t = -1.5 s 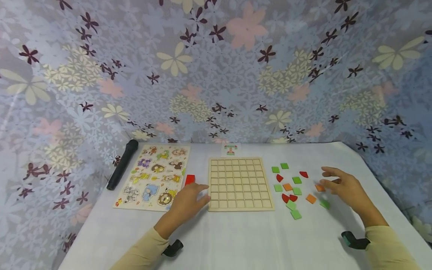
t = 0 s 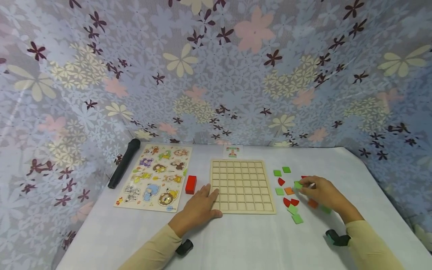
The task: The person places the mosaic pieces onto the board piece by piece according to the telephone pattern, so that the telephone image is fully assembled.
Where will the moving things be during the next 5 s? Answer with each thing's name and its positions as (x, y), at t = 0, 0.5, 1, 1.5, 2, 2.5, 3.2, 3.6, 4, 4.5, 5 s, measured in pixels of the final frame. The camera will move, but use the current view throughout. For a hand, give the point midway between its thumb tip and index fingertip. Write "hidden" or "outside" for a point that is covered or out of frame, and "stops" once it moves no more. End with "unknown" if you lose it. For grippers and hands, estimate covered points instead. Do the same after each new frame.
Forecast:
green square tile: (299, 187) (274, 169) (254, 176) stops
right hand: (301, 187) (279, 170) (260, 175) (258, 175) (267, 168) (305, 165) (318, 171) (311, 173) (309, 178) (303, 164) (290, 157)

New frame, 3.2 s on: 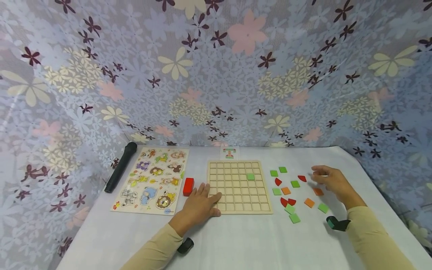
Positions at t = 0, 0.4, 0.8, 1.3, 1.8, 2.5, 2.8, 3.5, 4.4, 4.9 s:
red quarter-circle tile: (302, 178) (302, 178) (301, 177) hidden hidden (276, 157) (269, 157) (250, 168) (250, 171) (250, 171)
right hand: (314, 171) (307, 173) (306, 177) (299, 164) (286, 157) (277, 156) (270, 156) (251, 168) (266, 162) (293, 159)

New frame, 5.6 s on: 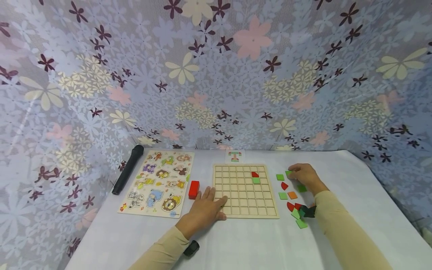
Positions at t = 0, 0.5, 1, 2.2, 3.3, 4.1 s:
green square tile: (289, 173) (291, 166) (274, 160) (248, 174) stops
right hand: (293, 172) (292, 163) (279, 159) (252, 173) (287, 157) (305, 183)

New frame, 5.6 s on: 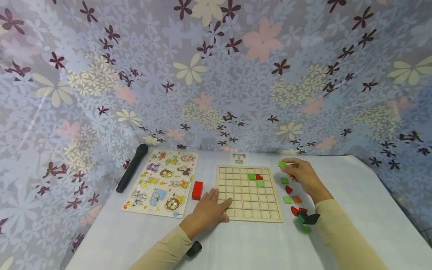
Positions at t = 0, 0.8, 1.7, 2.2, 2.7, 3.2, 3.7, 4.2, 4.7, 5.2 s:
green square tile: (282, 164) (248, 171) (244, 177) stops
green square tile: (284, 181) (284, 181) (284, 181) (284, 181) (284, 181) (283, 180) (287, 172) (284, 163) (268, 160) (246, 166)
right hand: (286, 163) (253, 169) (252, 169) (287, 161) (287, 174) (286, 177) (288, 171) (285, 162) (271, 158) (252, 165)

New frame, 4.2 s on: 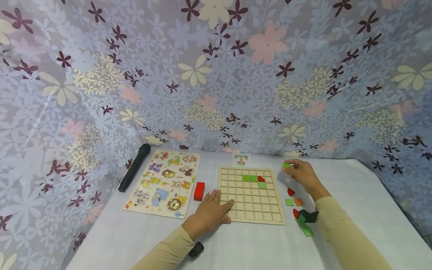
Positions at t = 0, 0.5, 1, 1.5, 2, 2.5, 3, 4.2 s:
green square tile: (287, 165) (271, 162) (248, 168) (239, 176) stops
right hand: (287, 164) (273, 160) (254, 167) (244, 175) (249, 171) (286, 166) (294, 185) (292, 190)

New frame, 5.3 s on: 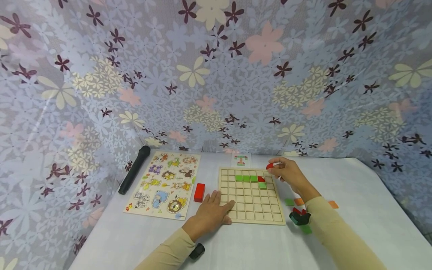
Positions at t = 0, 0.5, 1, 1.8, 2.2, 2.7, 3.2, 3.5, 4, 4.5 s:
red quarter-circle tile: (270, 166) (245, 165) (233, 174) (232, 178) stops
right hand: (272, 165) (249, 165) (237, 174) (238, 179) (256, 165) (310, 171) (345, 207) (346, 214) (340, 223) (339, 218)

